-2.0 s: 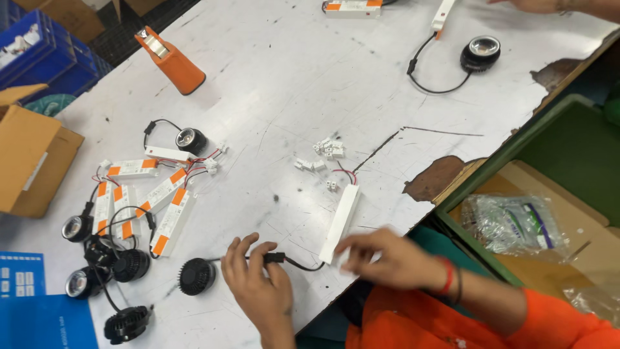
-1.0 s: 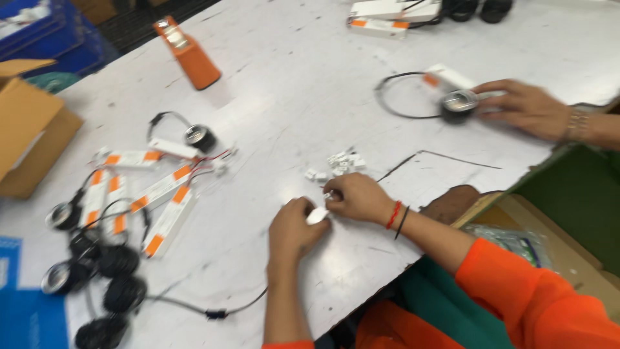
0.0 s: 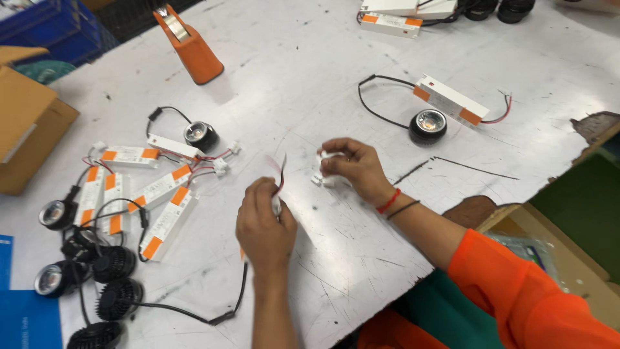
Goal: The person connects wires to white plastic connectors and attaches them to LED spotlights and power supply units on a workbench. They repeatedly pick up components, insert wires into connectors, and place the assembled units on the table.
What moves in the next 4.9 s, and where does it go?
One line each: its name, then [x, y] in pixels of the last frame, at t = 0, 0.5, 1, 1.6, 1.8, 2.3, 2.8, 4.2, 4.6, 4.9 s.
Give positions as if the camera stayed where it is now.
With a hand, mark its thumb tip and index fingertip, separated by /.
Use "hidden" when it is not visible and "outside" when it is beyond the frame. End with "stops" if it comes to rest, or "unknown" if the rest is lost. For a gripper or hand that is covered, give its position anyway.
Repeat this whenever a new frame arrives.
white and orange LED driver: [267, 218] [269, 220] [266, 222] [254, 225] [252, 225] [252, 224] [250, 225] [259, 217] [255, 213] [253, 212]
small white wire connector: [325, 160] [333, 164] [329, 177] [332, 193] [331, 193] [330, 196] [328, 197] [327, 173] stops
left hand: [281, 201]/[274, 185] [342, 213]/[336, 201] [325, 203]/[328, 194] [323, 202]/[322, 206] [321, 201]/[319, 203] [324, 203]/[320, 205] [321, 199]/[319, 205] [321, 198]/[324, 186] [308, 194]/[304, 194] [306, 195]/[303, 193]
right hand: [330, 163]/[325, 152] [342, 163]/[330, 158] [337, 173]/[327, 172] [335, 188]/[327, 183] [334, 188]/[331, 181] [333, 191]/[336, 184] [328, 193]/[336, 186] [334, 175]/[325, 167] stops

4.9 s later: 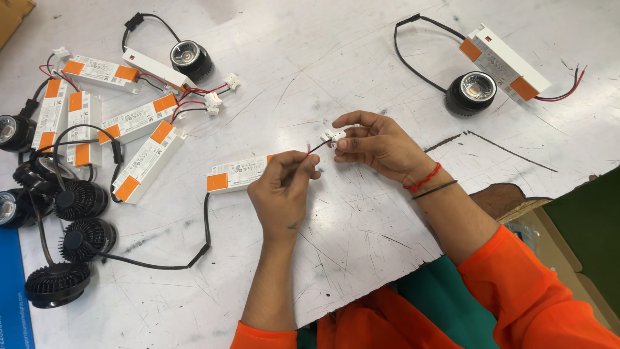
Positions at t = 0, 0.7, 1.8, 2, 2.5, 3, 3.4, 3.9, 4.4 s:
white and orange LED driver: [247, 174] [248, 171] [233, 170] [182, 172] [156, 157] stops
small white wire connector: [338, 139] [336, 150] [322, 149] [246, 119] [244, 110] [242, 101] hidden hidden hidden
white and orange LED driver: [504, 64] [504, 64] [504, 64] [504, 64] [504, 64] [504, 64] [504, 64] [504, 64] [511, 75]
black round LED spotlight: [471, 93] [471, 93] [471, 93] [471, 93] [471, 93] [471, 93] [471, 93] [471, 93] [487, 104]
left hand: [310, 158]/[306, 155] [326, 166]/[324, 163] [306, 161]/[305, 158] [263, 155]/[238, 136] [204, 197]/[144, 187] [177, 157]/[135, 148] [230, 182]/[223, 172] [258, 216]/[255, 210] [258, 216]/[255, 210]
right hand: [344, 143]/[335, 126] [343, 146]/[334, 138] [334, 146]/[326, 139] [332, 144]/[320, 139] [328, 147]/[316, 146] [319, 160]/[310, 158] [309, 170]/[311, 173] [426, 109]/[467, 75] [455, 109]/[499, 83]

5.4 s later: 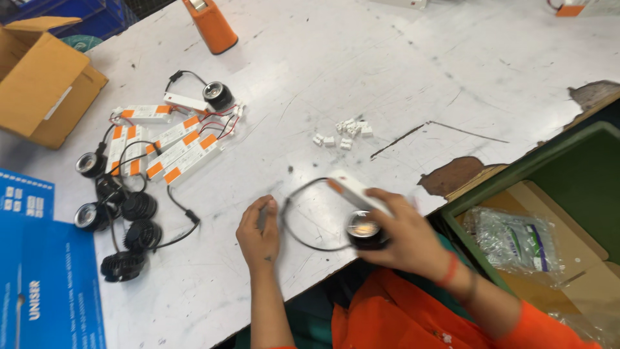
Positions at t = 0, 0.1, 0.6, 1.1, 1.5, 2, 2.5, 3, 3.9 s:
white and orange LED driver: [360, 195] [335, 191] [301, 192] stops
black round LED spotlight: [367, 230] [338, 226] [295, 215] [331, 234] [332, 233] [317, 233] [320, 229] [320, 229] [322, 223]
left hand: [273, 202]/[272, 200] [265, 205]/[265, 202] [319, 224]/[280, 200] [345, 243]/[321, 210] [347, 243]/[321, 212] [324, 240]/[310, 221] [323, 235]/[307, 217] [302, 231]/[304, 214] [319, 233]/[306, 214]
right hand: [362, 254]/[367, 220] [339, 250]/[340, 216] [331, 228]/[334, 209] [329, 231]/[325, 210] [326, 235]/[327, 217] [339, 239]/[326, 218] [338, 229]/[334, 219] stops

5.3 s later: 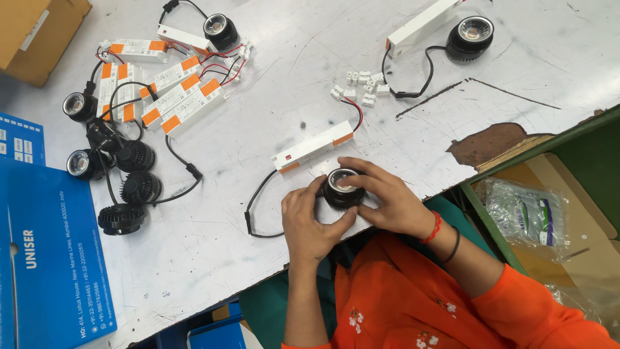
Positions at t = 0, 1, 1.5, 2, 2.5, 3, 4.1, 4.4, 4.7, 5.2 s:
white and orange LED driver: [312, 147] [243, 164] [248, 163] [248, 163] [253, 153] [253, 149] [268, 138] stops
black round LED spotlight: [344, 187] [260, 197] [262, 186] [264, 206] [229, 185] stops
small white wire connector: hidden hidden hidden hidden [337, 94] [336, 100] [346, 94] [344, 98] [343, 104] [348, 110]
left hand: [354, 210]/[325, 178] [197, 200]/[193, 188] [295, 149]/[276, 124] [295, 217]/[300, 200] [316, 109]/[306, 91] [310, 128]/[301, 125] [328, 113]/[329, 116] [322, 110]/[324, 117] [330, 117]/[331, 122] [335, 118]/[334, 128]
right hand: [357, 208]/[341, 183] [373, 148]/[368, 136] [368, 113]/[372, 106] [367, 119]/[372, 109] [333, 101]/[329, 89] [333, 111]/[332, 98] [353, 88]/[345, 85] [352, 91]/[343, 89] [351, 96]/[342, 95] [352, 104]/[350, 93]

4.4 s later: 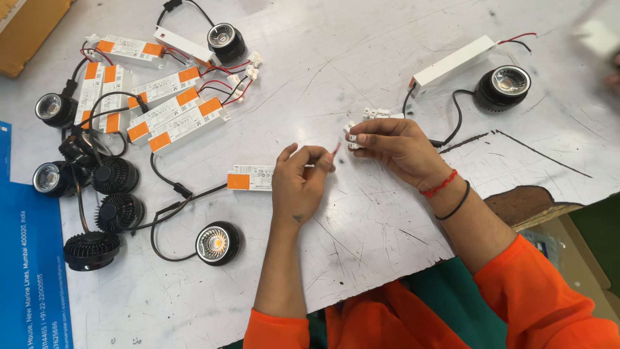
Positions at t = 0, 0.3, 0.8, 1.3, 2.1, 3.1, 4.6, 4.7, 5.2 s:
white and orange LED driver: [264, 178] [269, 181] [266, 180] [267, 181] [265, 183] [264, 186] [194, 150] [183, 143] [177, 130]
small white wire connector: [355, 142] [353, 149] [359, 159] [360, 164] [351, 159] [350, 160] hidden hidden hidden
left hand: [330, 155]/[330, 161] [337, 163]/[337, 166] [343, 167]/[341, 175] [346, 170]/[342, 178] [345, 171]/[338, 166] [344, 173]/[338, 170] [237, 149]/[214, 149] [225, 145]/[201, 147] [245, 179]/[222, 161]
right hand: [364, 136]/[354, 131] [362, 141]/[352, 139] [363, 153]/[363, 140] [362, 159]/[375, 143] [357, 150]/[354, 143] [357, 159]/[344, 155] [370, 124]/[358, 131] [376, 125]/[362, 131] [445, 154]/[458, 147]

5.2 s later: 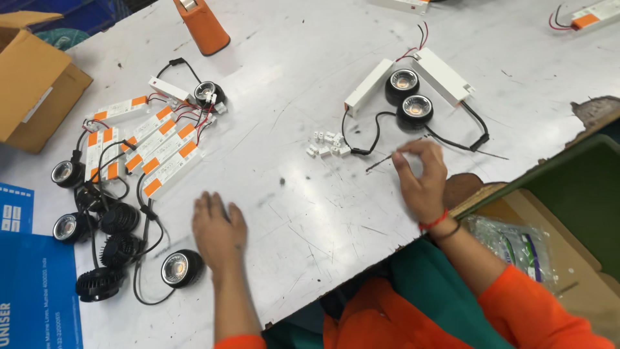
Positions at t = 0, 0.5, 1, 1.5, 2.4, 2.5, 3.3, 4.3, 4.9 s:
white and orange LED driver: [369, 85] [369, 85] [369, 85] [369, 85] [372, 82] [373, 81] [283, 208] [272, 189] [266, 180]
black round LED spotlight: [415, 111] [434, 146] [468, 197] [361, 240] [386, 260] [385, 260] [183, 258] [177, 234] [177, 234]
left hand: [232, 203]/[212, 191] [296, 241]/[284, 227] [347, 253]/[331, 233] [361, 212]/[353, 186] [406, 265]/[391, 233] [406, 268]/[392, 237] [199, 245]/[186, 237] [307, 201]/[306, 175] [308, 171]/[311, 162]
right hand: [391, 155]/[399, 147] [418, 163]/[437, 137] [444, 214]/[478, 190] [368, 247]/[374, 229] [340, 85]/[389, 64] [352, 84]/[392, 66] [286, 214]/[282, 217] [327, 144]/[329, 130] [330, 129]/[335, 115]

